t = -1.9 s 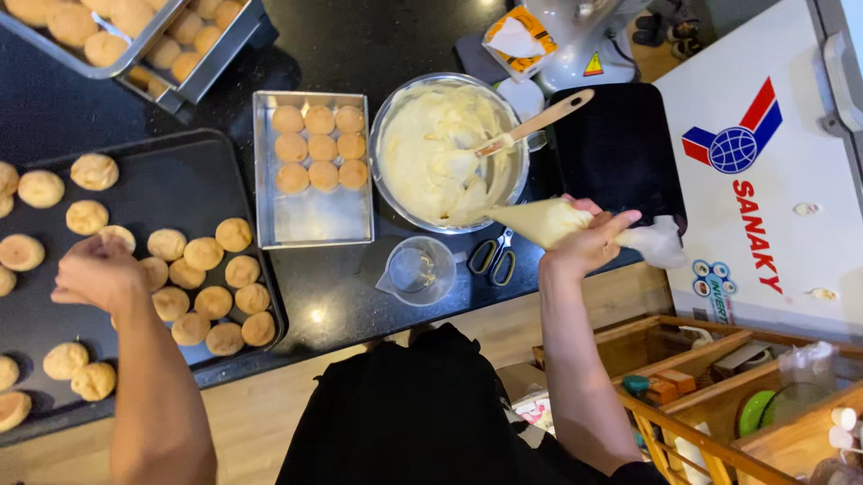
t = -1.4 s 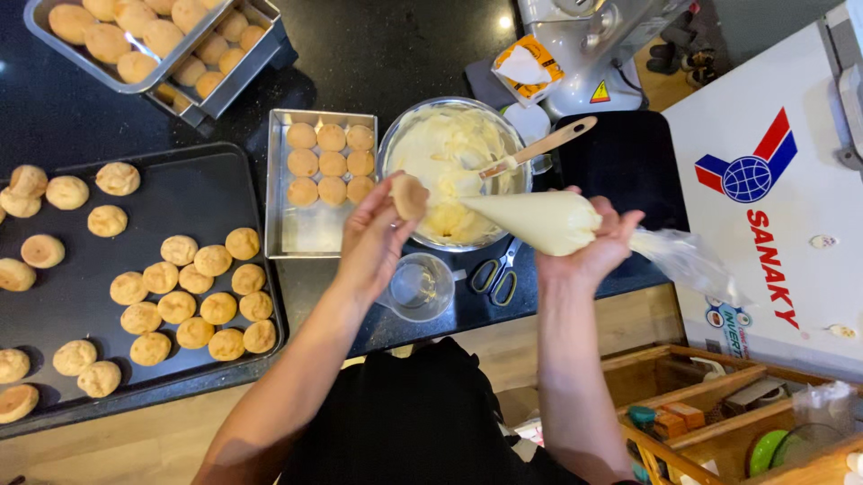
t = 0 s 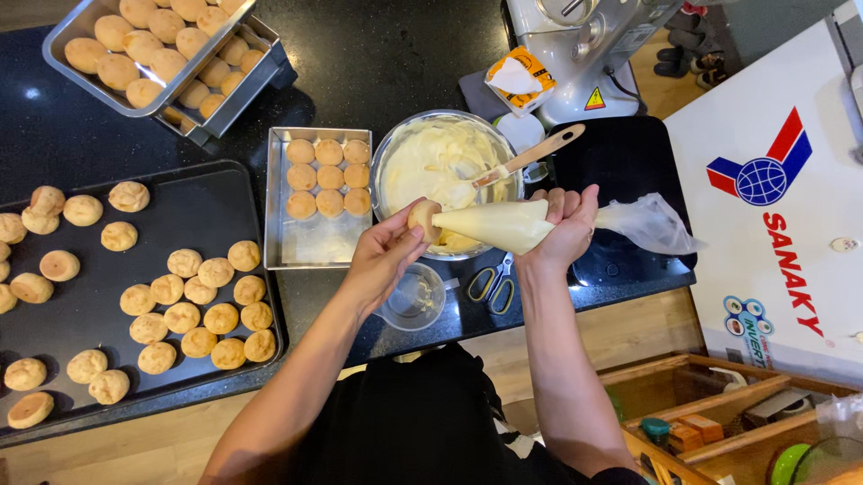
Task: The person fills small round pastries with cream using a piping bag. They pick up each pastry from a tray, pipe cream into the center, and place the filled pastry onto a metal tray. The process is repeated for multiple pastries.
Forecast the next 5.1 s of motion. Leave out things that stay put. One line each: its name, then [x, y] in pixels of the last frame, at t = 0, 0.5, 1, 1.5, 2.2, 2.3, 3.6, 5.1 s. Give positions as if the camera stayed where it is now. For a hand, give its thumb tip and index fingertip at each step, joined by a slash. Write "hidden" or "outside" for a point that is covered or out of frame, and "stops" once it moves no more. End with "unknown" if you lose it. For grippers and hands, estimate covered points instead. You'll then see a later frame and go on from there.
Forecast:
cream-filled piping bag: [519, 225] [519, 226] [525, 224] [544, 229] [551, 254] stops
small round golden pastry: [423, 220] [425, 220] [429, 217] [433, 205] [335, 205] [323, 220] [351, 234] [351, 234]
left hand: [418, 231]/[425, 201] [418, 229]/[423, 201] [436, 230]/[429, 198] [439, 208]/[440, 193] [344, 203]/[340, 203] [339, 212]/[330, 223] [244, 140]/[318, 127] [300, 123]/[315, 119]
right hand: [600, 186]/[570, 224] [594, 187]/[571, 222] [601, 200]/[574, 227] [612, 228]/[586, 244] [627, 258]/[585, 269] [629, 254]/[589, 268] [626, 238]/[587, 256] [626, 240]/[587, 259]

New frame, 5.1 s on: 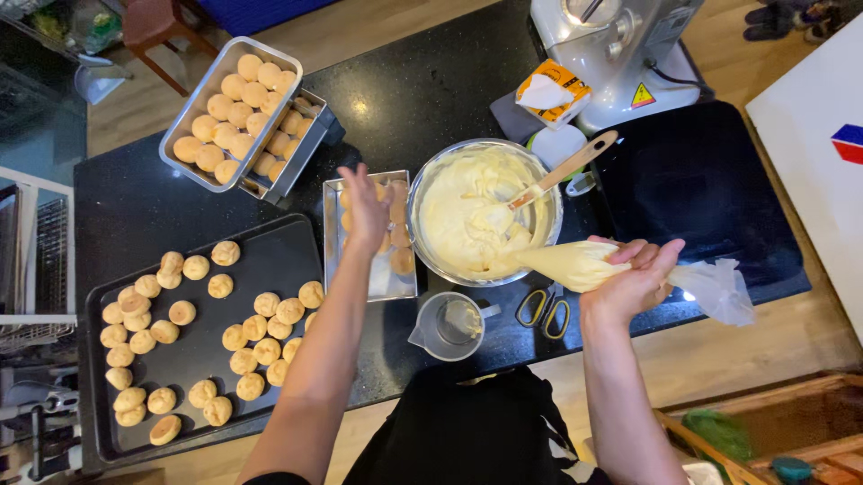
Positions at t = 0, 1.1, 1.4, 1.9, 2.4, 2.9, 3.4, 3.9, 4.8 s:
cream-filled piping bag: [591, 265] [610, 276] [607, 273] [616, 278] [611, 278] [612, 258] [570, 232] [529, 228] [440, 228]
small round golden pastry: [220, 286] [220, 286] [220, 286] [220, 286] [220, 286] [220, 286] [210, 291] [220, 286] [306, 256]
left hand: [341, 172]/[361, 163] [365, 127]/[397, 154] [380, 129]/[406, 163] [407, 143]/[402, 155] [450, 196]/[432, 183] [316, 229]/[328, 229] [217, 292]/[199, 284] [221, 279]/[210, 277] [303, 265]/[306, 245]
right hand: [687, 247]/[640, 271] [711, 261]/[666, 281] [715, 258]/[667, 280] [722, 267]/[671, 289] [720, 263]/[670, 287] [720, 246]/[674, 270] [651, 204]/[617, 236] [593, 197]/[560, 234] [502, 179]/[467, 190]

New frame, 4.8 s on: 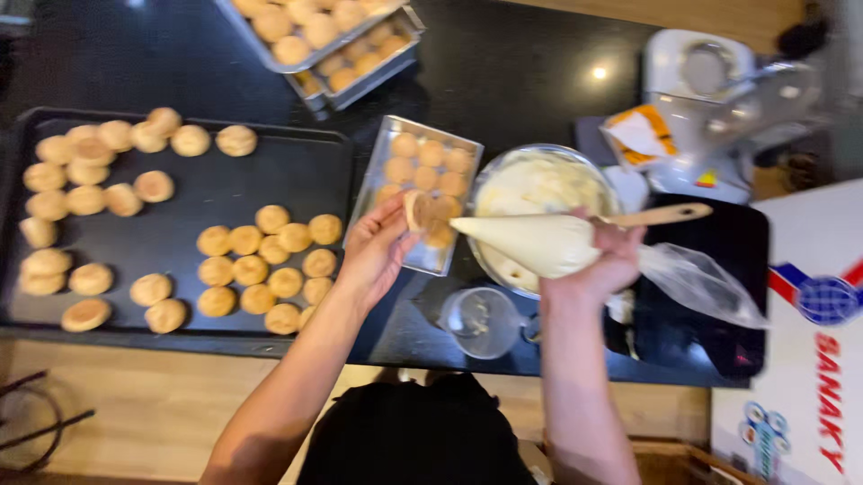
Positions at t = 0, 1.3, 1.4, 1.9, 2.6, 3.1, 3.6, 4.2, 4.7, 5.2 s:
cream-filled piping bag: [560, 244] [609, 274] [609, 276] [615, 279] [618, 281] [624, 292] [630, 301] [633, 283] [601, 269] [597, 275]
small round golden pastry: [417, 210] [513, 246] [514, 247] [525, 246] [514, 238] [470, 227] [417, 230] stops
small round golden pastry: [272, 218] [272, 218] [272, 218] [272, 218] [272, 218] [272, 218] [272, 218] [288, 220] [304, 192] [481, 238]
left hand: [406, 217]/[411, 196] [514, 265]/[517, 229] [516, 265]/[517, 229] [523, 263]/[523, 227] [505, 237]/[508, 229] [468, 231]/[457, 218] [427, 227]/[402, 221] [298, 224]/[282, 221] [305, 196]/[294, 188] [481, 252]/[489, 220]
right hand: [650, 231]/[617, 226] [706, 246]/[669, 279] [704, 247]/[668, 278] [708, 257]/[674, 285] [696, 280]/[668, 298] [703, 291]/[677, 308] [711, 296]/[680, 316] [693, 278]/[677, 303] [672, 265]/[640, 267] [708, 261]/[657, 280]

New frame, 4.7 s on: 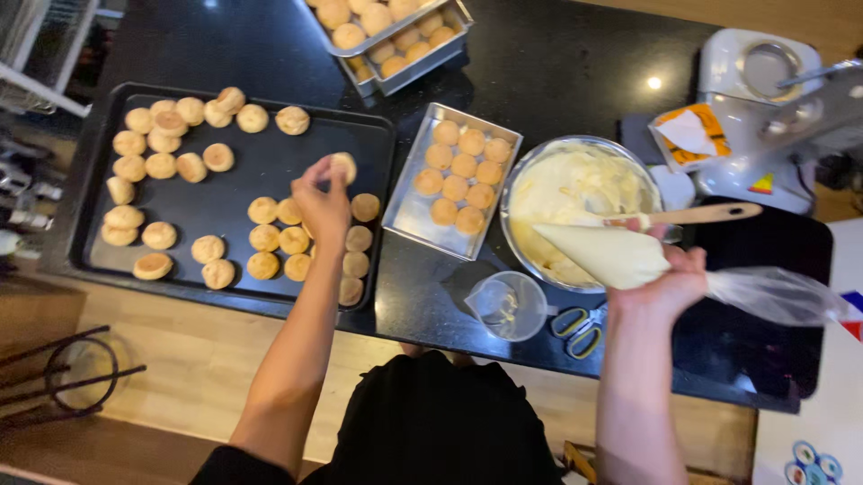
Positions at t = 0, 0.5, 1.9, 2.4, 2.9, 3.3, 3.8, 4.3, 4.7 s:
cream-filled piping bag: [630, 259] [625, 257] [602, 252] [610, 256] [615, 269] [619, 271] [621, 279] [646, 304] [645, 291]
small round golden pastry: [341, 168] [521, 219] [524, 230] [531, 231] [538, 237] [532, 232] [523, 229] [424, 211] [424, 206]
left hand: [342, 167]/[333, 160] [508, 222]/[518, 194] [521, 245]/[524, 216] [527, 248]/[529, 216] [536, 248]/[535, 226] [514, 229]/[521, 221] [501, 222]/[506, 220] [412, 225]/[426, 190] [407, 214]/[425, 185]
right hand: [706, 258]/[671, 257] [744, 248]/[688, 264] [710, 214]/[671, 248] [718, 231]/[678, 260] [703, 259]/[673, 276] [701, 271]/[673, 286] [715, 289]/[668, 297] [771, 331]/[706, 334] [773, 305]/[707, 313]

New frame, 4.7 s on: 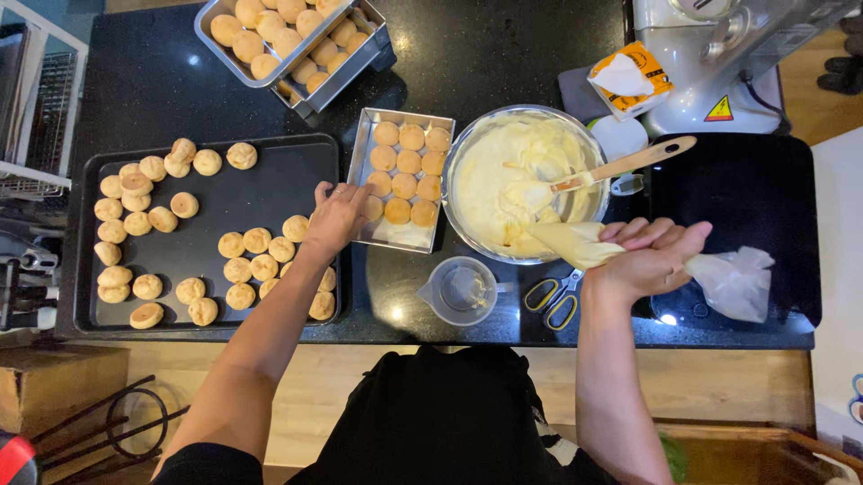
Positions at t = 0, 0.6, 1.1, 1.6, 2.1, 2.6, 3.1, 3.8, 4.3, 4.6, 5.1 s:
cream-filled piping bag: [588, 245] [500, 160] [580, 192] [582, 216] [583, 247] [580, 224] [564, 215] [554, 212] [552, 211] stops
small round golden pastry: [280, 249] [280, 249] [280, 249] [274, 242] [268, 237] [427, 195] [464, 198] [466, 203] stops
left hand: [363, 218]/[371, 187] [510, 89]/[545, 109] [608, 155]/[599, 146] [268, 231]/[258, 225] [267, 236]/[257, 232] [417, 202]/[420, 179] [446, 210]/[462, 181] [459, 220]/[464, 185] [466, 218]/[467, 192] stops
right hand: [714, 231]/[653, 254] [505, 160]/[492, 156] [538, 180]/[544, 158] [629, 187]/[599, 208] [656, 230]/[594, 233] [687, 207]/[621, 231] [669, 190]/[603, 224] [655, 169]/[603, 215] [647, 167]/[600, 210] [644, 165]/[598, 210] [633, 159]/[591, 207]

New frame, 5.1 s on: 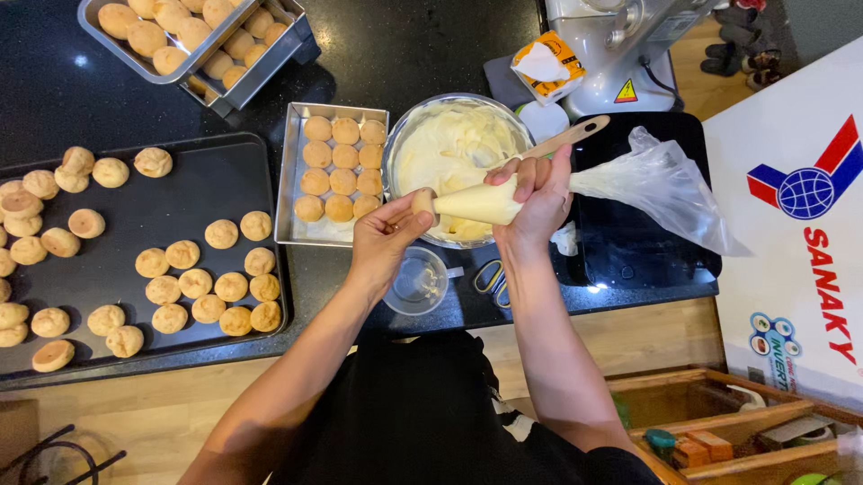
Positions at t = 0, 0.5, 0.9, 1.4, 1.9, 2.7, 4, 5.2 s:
cream-filled piping bag: [502, 202] [501, 203] [521, 188] [521, 186] [533, 202] [529, 205] [538, 237] [540, 240]
small round golden pastry: [423, 206] [423, 205] [452, 179] [454, 179] [449, 178] [454, 188] [306, 205] [300, 228]
left hand: [428, 218]/[424, 193] [427, 218]/[423, 192] [454, 196]/[450, 161] [454, 191]/[452, 173] [441, 168]/[444, 167] [442, 185]/[444, 172] [303, 228]/[294, 217] [277, 145]/[332, 126]
right hand: [574, 148]/[542, 196] [570, 148]/[542, 196] [592, 153]/[560, 189] [583, 151]/[555, 178] [610, 174]/[572, 206] [610, 192]/[563, 216] [602, 212]/[572, 234] [598, 211]/[570, 233]

